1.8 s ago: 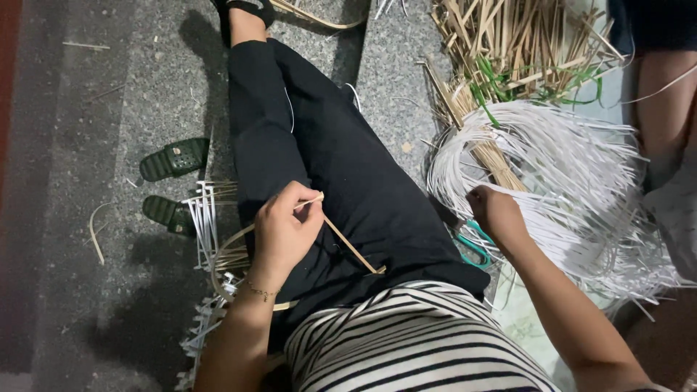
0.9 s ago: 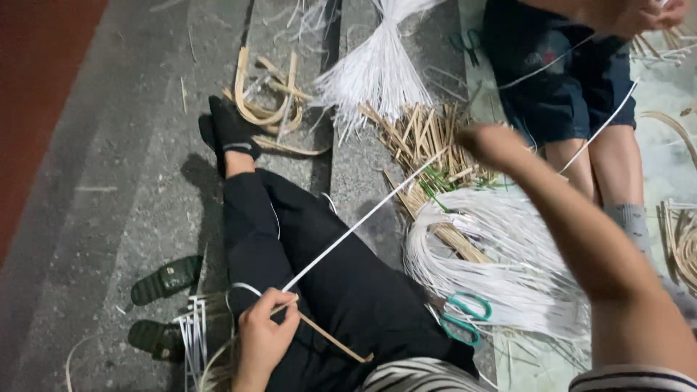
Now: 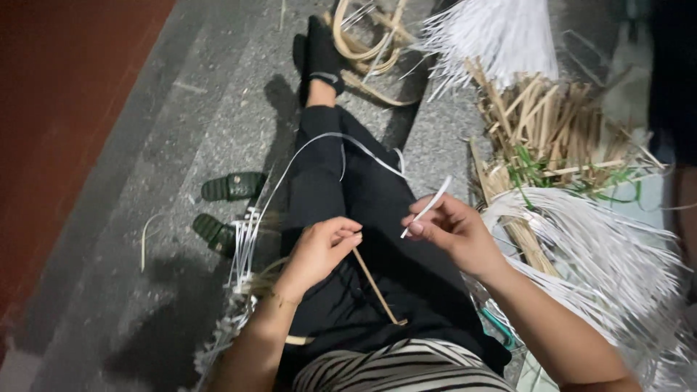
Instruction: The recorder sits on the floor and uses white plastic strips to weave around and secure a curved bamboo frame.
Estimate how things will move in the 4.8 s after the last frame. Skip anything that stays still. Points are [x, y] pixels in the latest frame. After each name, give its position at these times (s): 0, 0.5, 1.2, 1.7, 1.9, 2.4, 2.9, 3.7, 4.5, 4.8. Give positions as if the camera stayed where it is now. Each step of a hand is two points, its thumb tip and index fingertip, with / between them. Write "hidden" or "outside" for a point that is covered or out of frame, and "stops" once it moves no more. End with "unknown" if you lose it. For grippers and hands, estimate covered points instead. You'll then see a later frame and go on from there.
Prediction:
white plastic strip: [335, 135] [320, 130] [316, 132] [313, 128] [316, 127] [309, 112] [296, 134] [302, 130] [287, 131] [292, 127]
left hand: [359, 238]/[358, 229] [366, 248]/[364, 245] [372, 247]/[373, 242] [371, 243]/[375, 237] [368, 245]/[370, 236] [364, 245]/[368, 240] [369, 245]/[362, 241] [353, 244]/[355, 240] [358, 259]/[361, 248] [353, 245]/[359, 241]
right hand: [418, 226]/[413, 215] [391, 262]/[387, 254] [390, 262]/[386, 257] [385, 257]/[383, 252] [387, 239]/[385, 234] [382, 261]/[385, 270] [377, 246]/[383, 232] [370, 240]/[375, 241] [363, 237]/[370, 241] [366, 256]/[357, 251]

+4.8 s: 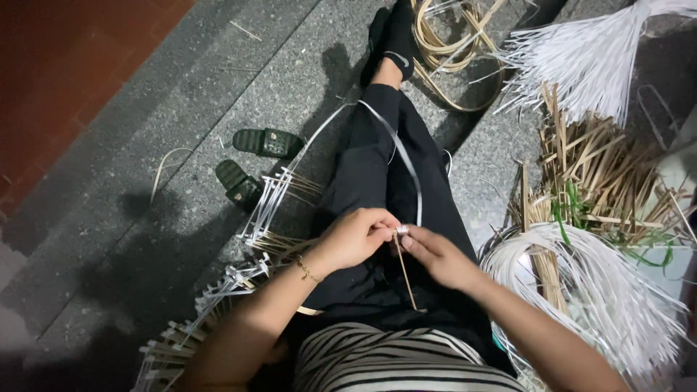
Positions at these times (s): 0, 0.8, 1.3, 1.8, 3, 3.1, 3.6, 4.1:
bamboo stick with bent ends: [405, 272] [410, 280] [396, 264] [397, 265] [384, 244] [383, 237] [400, 274] [393, 270]
white plastic strip: [363, 103] [371, 113] [373, 156] [513, 194] [452, 222] [452, 217] [461, 212] [439, 211]
left hand: [393, 233]/[398, 230] [400, 249]/[396, 241] [378, 231]/[379, 227] [386, 229]/[382, 229] [377, 234]/[382, 226] [381, 237]/[385, 231] [382, 243]/[388, 235] [384, 234]/[380, 226]
right hand: [400, 247]/[390, 240] [400, 228]/[407, 234] [389, 243]/[388, 240] [587, 194]/[581, 200] [389, 273]/[383, 258] [391, 281]/[383, 261] [386, 219]/[387, 250] [578, 196]/[577, 200]

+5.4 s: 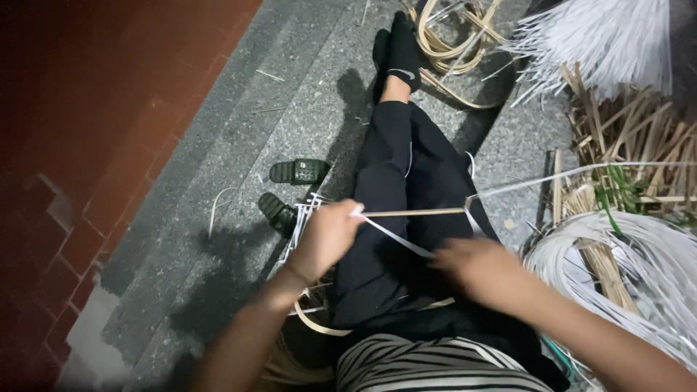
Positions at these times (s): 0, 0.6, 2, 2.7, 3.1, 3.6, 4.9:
bamboo stick with bent ends: [414, 212] [439, 281] [439, 273] [438, 285] [435, 264] [426, 256] [406, 250]
white plastic strip: [470, 218] [458, 260] [422, 239] [402, 253] [395, 294] [396, 290] [402, 251]
left hand: [362, 218]/[357, 216] [376, 256]/[367, 253] [390, 259]/[388, 255] [386, 271]/[386, 269] [385, 257]/[374, 260] [380, 247]/[371, 252] [374, 254]/[372, 256]
right hand: [459, 272]/[445, 263] [409, 238]/[391, 232] [442, 237]/[435, 246] [415, 250]/[403, 242] [407, 320]/[401, 329] [416, 322]/[406, 329] [425, 254]/[421, 266]

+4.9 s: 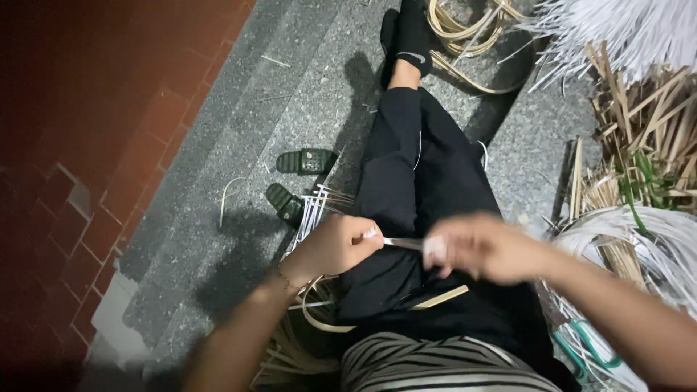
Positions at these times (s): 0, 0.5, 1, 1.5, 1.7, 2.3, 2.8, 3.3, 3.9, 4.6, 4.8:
bamboo stick with bent ends: [416, 244] [429, 247] [453, 263] [434, 246] [459, 282] [461, 287] [457, 288] [443, 273] [424, 254] [435, 277] [418, 257]
white plastic strip: [412, 244] [391, 266] [468, 246] [422, 257] [414, 263] [412, 267] [414, 271] [413, 260] [426, 264] [412, 268] [424, 240]
left hand: [382, 247]/[381, 248] [393, 246]/[379, 243] [397, 245]/[393, 243] [412, 250]/[401, 251] [417, 261]/[412, 260] [413, 268]/[405, 269] [415, 271]/[409, 271] [413, 262]/[408, 259] [407, 261]/[397, 263] [414, 270]/[404, 269] [407, 260]/[394, 263]
right hand: [436, 248]/[432, 260] [426, 290]/[412, 272] [535, 258]/[522, 235] [448, 281]/[446, 288] [422, 275]/[416, 282] [422, 266]/[416, 266] [429, 269]/[419, 273] [422, 278]/[414, 279] [447, 291]/[447, 297] [425, 277]/[418, 278] [443, 247]/[435, 246]

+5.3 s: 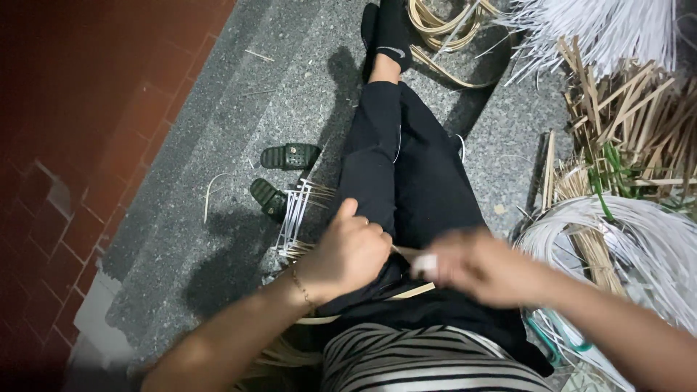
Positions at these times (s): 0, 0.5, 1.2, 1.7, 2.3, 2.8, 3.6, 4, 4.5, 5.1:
bamboo stick with bent ends: [396, 249] [398, 245] [402, 272] [400, 268] [395, 247] [391, 254] [381, 250] [379, 253] [381, 261] [376, 269]
white plastic strip: [412, 260] [401, 271] [407, 248] [412, 247] [403, 273] [403, 280] [403, 270] [406, 267] [405, 286] [409, 259]
left hand: [390, 254]/[378, 257] [386, 247]/[376, 250] [399, 274]/[391, 271] [401, 273]/[388, 270] [390, 252]/[382, 256] [398, 257]/[389, 257] [394, 262]/[383, 260] [397, 269]/[385, 265] [399, 270]/[393, 269] [402, 285]/[396, 283]
right hand: [427, 269]/[422, 267] [424, 292]/[413, 292] [420, 243]/[419, 246] [428, 248]/[429, 247] [429, 302]/[410, 294] [418, 308]/[403, 304] [429, 293]/[416, 294] [429, 281]/[420, 280] [420, 313]/[406, 313] [419, 266]/[417, 270]

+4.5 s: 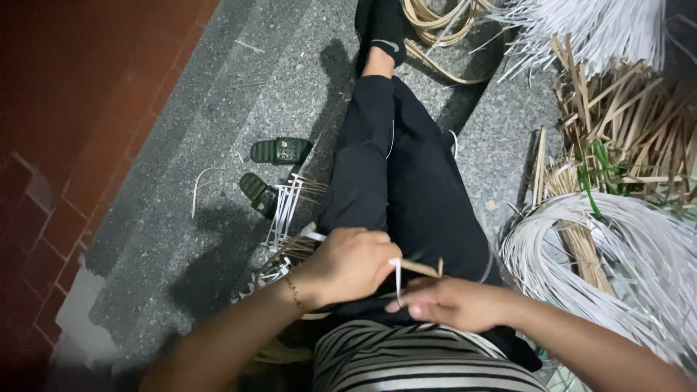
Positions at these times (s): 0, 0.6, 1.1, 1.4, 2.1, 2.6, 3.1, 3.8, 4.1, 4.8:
bamboo stick with bent ends: [375, 256] [370, 263] [369, 263] [371, 278] [362, 256] [363, 258] [368, 267] [358, 263] [358, 259] [360, 264]
white plastic strip: [399, 281] [403, 253] [408, 274] [410, 286] [402, 283] [402, 273] [417, 276] [410, 259] [408, 280] [418, 287]
left hand: [394, 264]/[387, 263] [397, 280]/[391, 277] [397, 286]/[394, 280] [402, 303]/[396, 293] [395, 269]/[388, 268] [403, 275]/[403, 270] [406, 291]/[402, 283] [403, 282]/[397, 278] [404, 276]/[402, 275] [413, 299]/[407, 289]
right hand: [414, 307]/[400, 307] [413, 260]/[411, 264] [416, 268]/[408, 270] [417, 277]/[418, 286] [415, 300]/[406, 305] [419, 301]/[414, 296] [428, 267]/[415, 269] [420, 257]/[423, 266] [419, 290]/[411, 296] [423, 270]/[417, 278]

